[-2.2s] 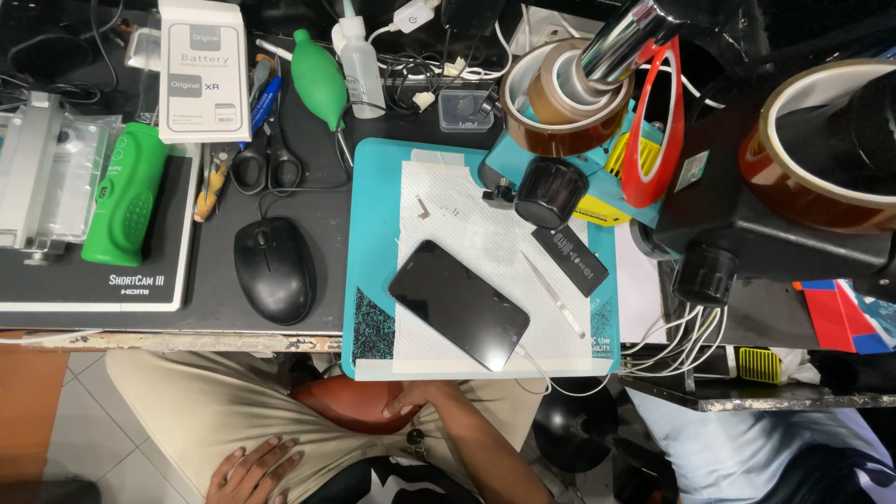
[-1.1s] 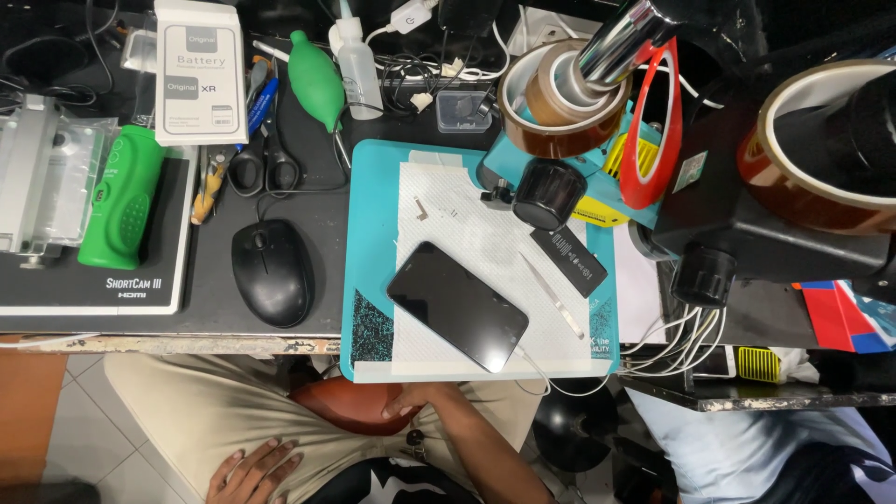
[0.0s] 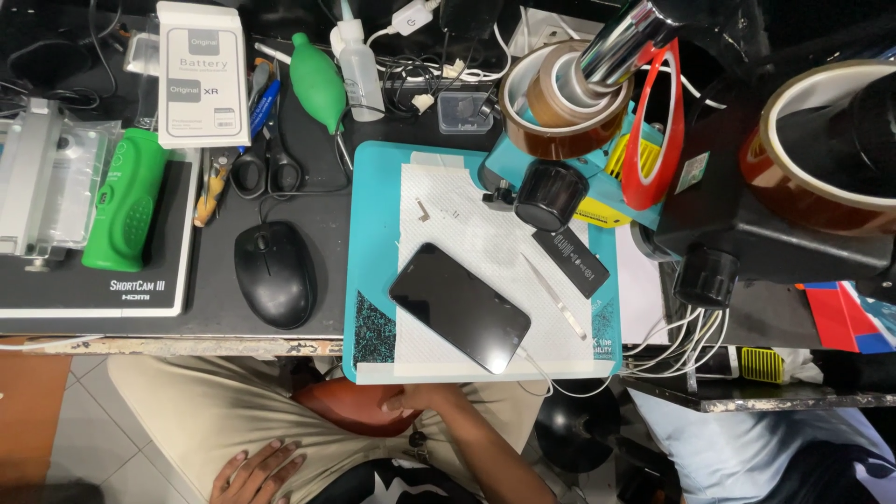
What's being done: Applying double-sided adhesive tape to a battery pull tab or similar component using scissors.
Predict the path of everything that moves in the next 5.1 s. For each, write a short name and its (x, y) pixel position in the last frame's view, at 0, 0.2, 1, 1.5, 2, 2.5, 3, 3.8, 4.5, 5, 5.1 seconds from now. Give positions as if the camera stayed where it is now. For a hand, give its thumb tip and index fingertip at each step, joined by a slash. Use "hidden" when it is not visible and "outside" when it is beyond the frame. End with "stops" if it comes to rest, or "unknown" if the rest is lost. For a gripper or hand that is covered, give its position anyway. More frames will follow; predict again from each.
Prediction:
right hand: (379, 407)/(383, 377) (380, 427)/(382, 391) (439, 338)/(474, 256) (438, 331)/(459, 248) (439, 332)/(460, 257) (461, 363)/(497, 285) (477, 373)/(517, 298) (476, 368)/(527, 317) (476, 367)/(525, 319) (475, 367)/(520, 310) (475, 367)/(520, 308)

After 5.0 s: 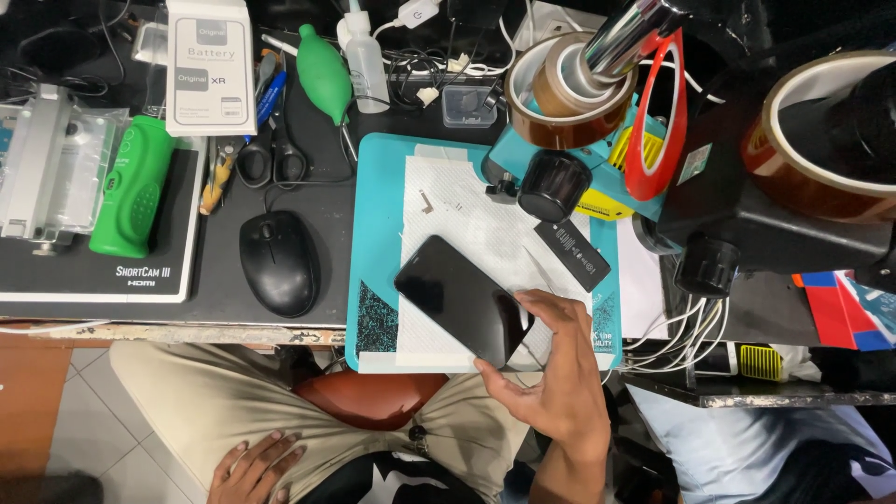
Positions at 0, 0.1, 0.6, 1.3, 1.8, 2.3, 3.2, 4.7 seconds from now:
black smartphone: (463, 301) (463, 301) (462, 302) (455, 308) (453, 322) (451, 322) (450, 319) (463, 308)
white charging cable: (536, 361) (536, 361) (536, 361) (515, 386) (500, 410) (506, 414) (506, 412) (537, 378)
left hand: (287, 485)/(300, 444) (287, 484)/(301, 444) (286, 482)/(300, 443) (299, 461)/(305, 441) (419, 406)/(381, 323) (455, 391)/(407, 263) (441, 382)/(411, 254) (452, 345)/(408, 253)
right hand: (476, 359)/(523, 302) (477, 359)/(522, 301) (479, 373)/(518, 310) (495, 381)/(509, 372) (492, 396)/(498, 397) (486, 390)/(492, 389) (490, 396)/(496, 395) (526, 370)/(523, 363)

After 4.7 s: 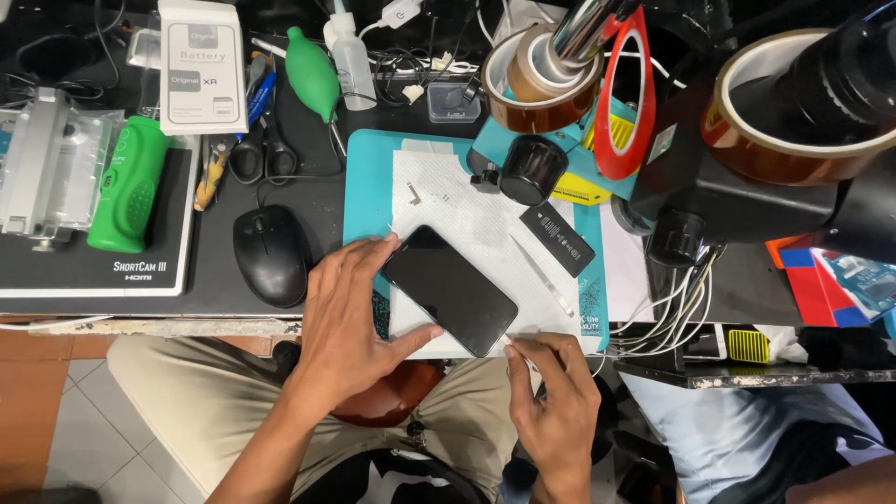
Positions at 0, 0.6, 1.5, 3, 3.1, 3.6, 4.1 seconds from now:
white charging cable: (521, 353) (521, 350) (521, 350) (521, 350) (521, 350) (517, 379) (521, 383)
left hand: (440, 326)/(394, 238) (435, 330)/(391, 247) (419, 308)/(381, 247) (421, 308)/(384, 250) (420, 308)/(385, 250) (422, 311)/(391, 255) (421, 313)/(393, 258)
right hand: (512, 348)/(509, 342) (496, 348)/(522, 317) (426, 319)/(440, 243) (461, 356)/(500, 286) (461, 356)/(500, 286) (491, 363)/(510, 343) (501, 364)/(505, 355)

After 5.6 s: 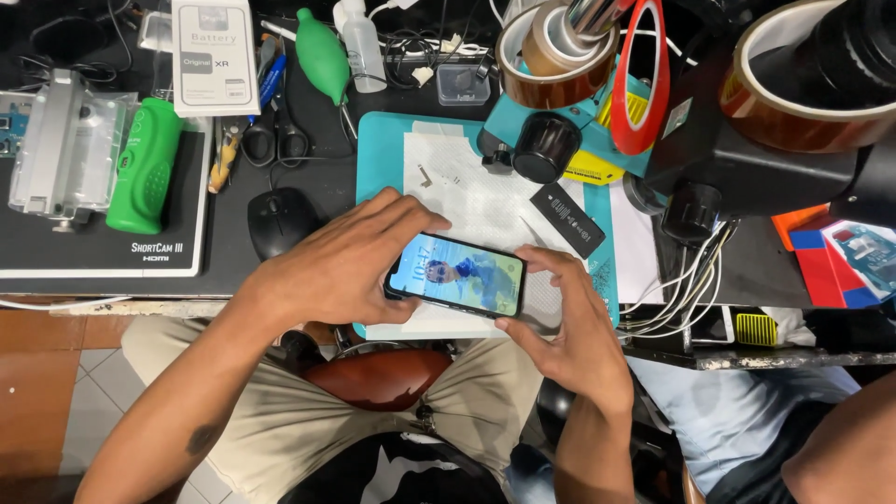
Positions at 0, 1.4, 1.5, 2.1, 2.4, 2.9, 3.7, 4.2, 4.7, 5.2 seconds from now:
black smartphone: (456, 276) (456, 266) (456, 265) (456, 264) (455, 263) (453, 262) (450, 249) (449, 244) (454, 277) (450, 276)
phone battery with magenta film: hidden (440, 287) (440, 287) (440, 287) (440, 287) (440, 287) (422, 280) (428, 277) (570, 356) (489, 343)
left hand: (413, 306)/(445, 231) (420, 231)/(427, 227) (420, 229)/(422, 229) (419, 226)/(422, 229) (418, 227)/(423, 230) (418, 227)/(423, 229) (417, 230)/(420, 230) (414, 230)/(417, 233) (419, 303)/(428, 265) (479, 402)/(464, 302)
right hand: (499, 323)/(522, 254) (479, 274)/(471, 271) (478, 273)/(471, 273) (479, 273)/(472, 271) (479, 273)/(474, 272) (474, 271)/(467, 274) (432, 307)/(412, 300) (436, 306)/(412, 301) (588, 365)/(630, 350) (523, 350)/(559, 325)

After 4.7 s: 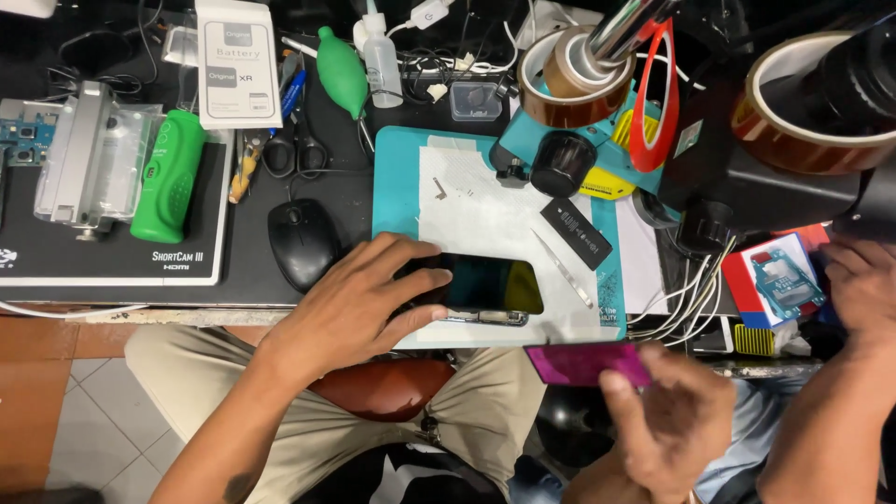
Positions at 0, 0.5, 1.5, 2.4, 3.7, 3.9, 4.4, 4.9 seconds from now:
phone battery with magenta film: (588, 364) (510, 351) (392, 336) (410, 345) (417, 353) (416, 354) (457, 380) (443, 412)
metal tweezers: (566, 270) (566, 270) (566, 276) (565, 428) (573, 421) (567, 422) (594, 398) (606, 304)
left hand: (440, 312)/(447, 275) (503, 409)/(488, 312) (383, 373)/(362, 293) (410, 389)/(379, 303) (424, 398)/(384, 313) (423, 398)/(385, 313) (461, 416)/(460, 342) (445, 451)/(454, 373)
right hand: (605, 373)/(646, 357) (542, 358)/(576, 333) (587, 302)/(576, 267) (483, 406)/(500, 399) (483, 406)/(504, 398) (479, 405)/(498, 396) (529, 366)/(546, 366) (585, 284)/(582, 286)

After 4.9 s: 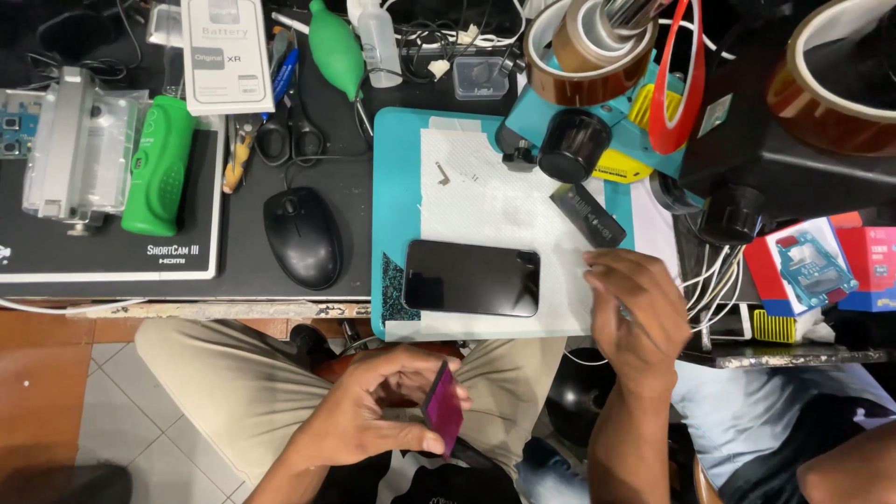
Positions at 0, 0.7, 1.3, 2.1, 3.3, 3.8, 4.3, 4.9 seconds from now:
phone battery with magenta film: (444, 407) (437, 389) (460, 375) (464, 351) (546, 347) (543, 361) (536, 368) (534, 370)
metal tweezers: (616, 297) (606, 265) (588, 245) stops
left hand: (445, 448)/(455, 367) (437, 429)/(443, 346) (453, 414)/(448, 337) (432, 352)/(437, 325) (497, 355)/(506, 353) (488, 357)/(491, 349) (471, 362)/(485, 359) (480, 363)/(482, 354)
right hand: (594, 274)/(591, 276) (607, 290)/(614, 279) (525, 374)/(508, 336) (499, 350)/(493, 336) (531, 352)/(545, 346) (516, 359)/(528, 350) (511, 370)/(532, 357) (512, 369)/(531, 353)

